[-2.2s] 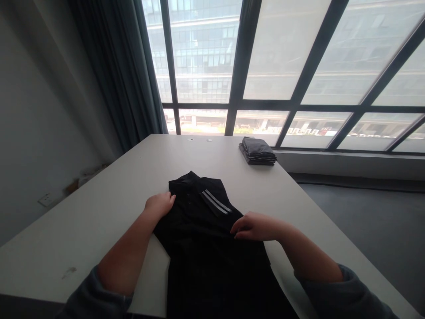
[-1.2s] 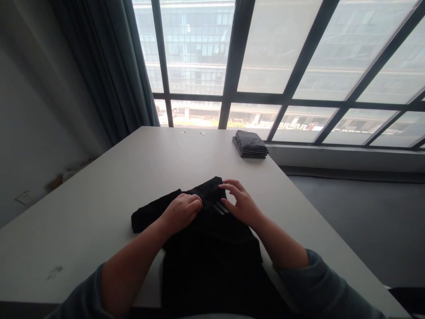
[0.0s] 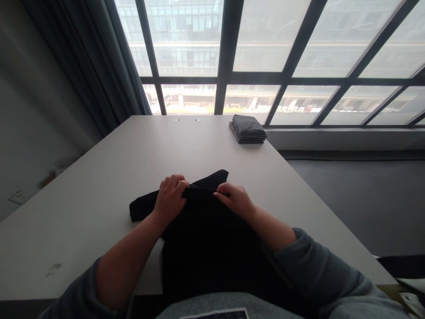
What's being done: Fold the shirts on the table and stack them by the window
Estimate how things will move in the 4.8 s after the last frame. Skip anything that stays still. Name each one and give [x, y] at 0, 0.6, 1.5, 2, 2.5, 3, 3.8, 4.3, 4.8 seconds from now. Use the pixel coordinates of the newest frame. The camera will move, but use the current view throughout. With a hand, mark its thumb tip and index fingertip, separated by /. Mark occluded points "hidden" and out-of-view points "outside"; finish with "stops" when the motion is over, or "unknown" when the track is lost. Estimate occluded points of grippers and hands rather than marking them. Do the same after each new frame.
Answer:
left hand: [182, 191]/[187, 190] [180, 189]/[178, 183] [192, 189]/[192, 190] [195, 190]/[199, 190] [194, 190]/[197, 188] [189, 187]/[190, 186] [189, 187]/[189, 185] [178, 180]/[177, 177] [193, 189]/[197, 179]

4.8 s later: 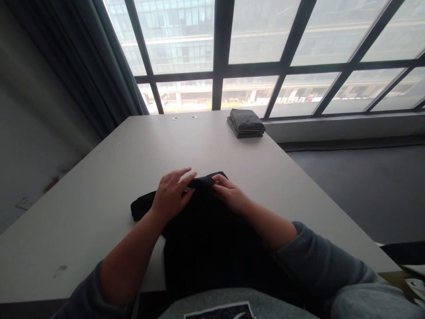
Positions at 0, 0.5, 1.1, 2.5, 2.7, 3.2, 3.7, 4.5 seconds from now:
black polo shirt with striped sleeve: [212, 245] [212, 246] [212, 243] [212, 244] [212, 241] [210, 210] [208, 205] [207, 215]
left hand: [191, 186]/[194, 176] [196, 188]/[198, 185] [179, 182]/[180, 180] [191, 192]/[192, 183] [184, 178]/[186, 174] [167, 108]/[164, 114] [178, 136]/[176, 131] [195, 154]/[191, 149]
right hand: [211, 185]/[212, 185] [210, 191]/[212, 195] [226, 181]/[221, 174] [221, 180]/[222, 185] [221, 176]/[226, 182] [229, 102]/[228, 103] [214, 129]/[214, 116] [201, 154]/[202, 147]

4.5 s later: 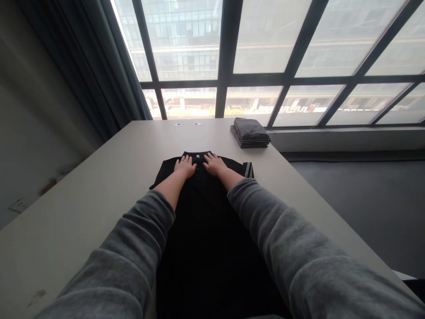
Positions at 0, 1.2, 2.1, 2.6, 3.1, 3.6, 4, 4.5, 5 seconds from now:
black polo shirt with striped sleeve: [207, 230] [206, 225] [206, 227] [207, 224] [206, 222] [206, 223] [207, 213] [207, 206] [207, 203]
left hand: [196, 163]/[193, 157] [194, 170]/[192, 159] [192, 164]/[189, 159] [169, 177]/[168, 175] unknown
right hand: [203, 164]/[205, 156] [204, 159]/[203, 153] [202, 167]/[196, 166] [216, 161]/[214, 156] [245, 169]/[246, 162] [241, 172]/[250, 165] [240, 165]/[248, 159] [241, 161]/[245, 153] [245, 284]/[234, 257]

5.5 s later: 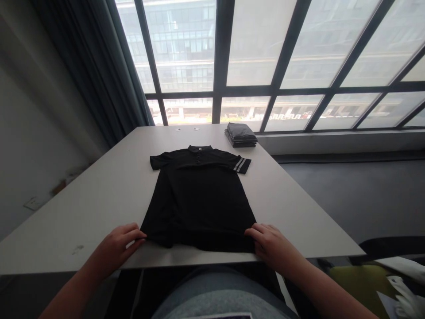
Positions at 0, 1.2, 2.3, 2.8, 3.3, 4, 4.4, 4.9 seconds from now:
left hand: [142, 239]/[144, 241] [183, 169]/[180, 165] [158, 159]/[153, 157] [153, 161]/[149, 158] [145, 163]/[140, 162] [159, 189]/[161, 179] [175, 214]/[181, 200] [170, 219]/[178, 204]
right hand: [259, 243]/[243, 238] [227, 165]/[228, 162] [219, 155]/[222, 151] [230, 155]/[236, 152] unknown

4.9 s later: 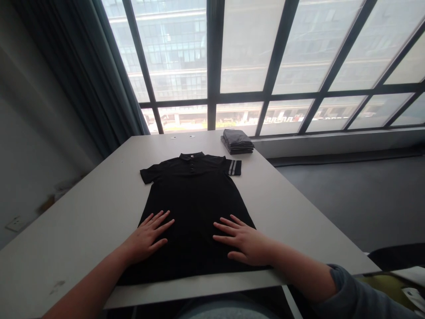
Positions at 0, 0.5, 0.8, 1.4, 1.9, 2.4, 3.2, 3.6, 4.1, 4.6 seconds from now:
left hand: [167, 239]/[175, 220] [161, 255]/[170, 233] [141, 216]/[148, 212] [149, 178]/[150, 173] [149, 179]/[151, 177] [146, 176]/[142, 175] [148, 175]/[145, 176] [147, 174]/[141, 167] [159, 162]/[157, 161] [178, 168]/[176, 171]
right hand: [228, 258]/[212, 238] [231, 255]/[213, 236] [233, 211]/[225, 207] [237, 171]/[236, 169] [236, 172]/[238, 171] [237, 170]/[238, 167] [236, 171]/[239, 167] [236, 171]/[238, 167] stops

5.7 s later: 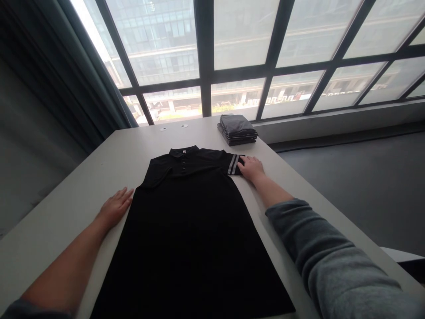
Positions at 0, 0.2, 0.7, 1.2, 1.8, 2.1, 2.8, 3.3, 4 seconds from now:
left hand: [129, 198]/[132, 190] [120, 206]/[123, 196] [125, 204]/[125, 195] [124, 204]/[125, 194] [124, 204]/[124, 195] [125, 204]/[125, 195] [125, 202]/[126, 194] [170, 166]/[164, 162] [166, 164]/[159, 161]
right hand: [238, 163]/[240, 157] [239, 164]/[238, 159] [236, 159]/[233, 149] [207, 177]/[198, 167] [209, 178]/[209, 167] [207, 164]/[211, 158] [206, 157]/[214, 150] [207, 158]/[212, 152] [207, 156]/[216, 149]

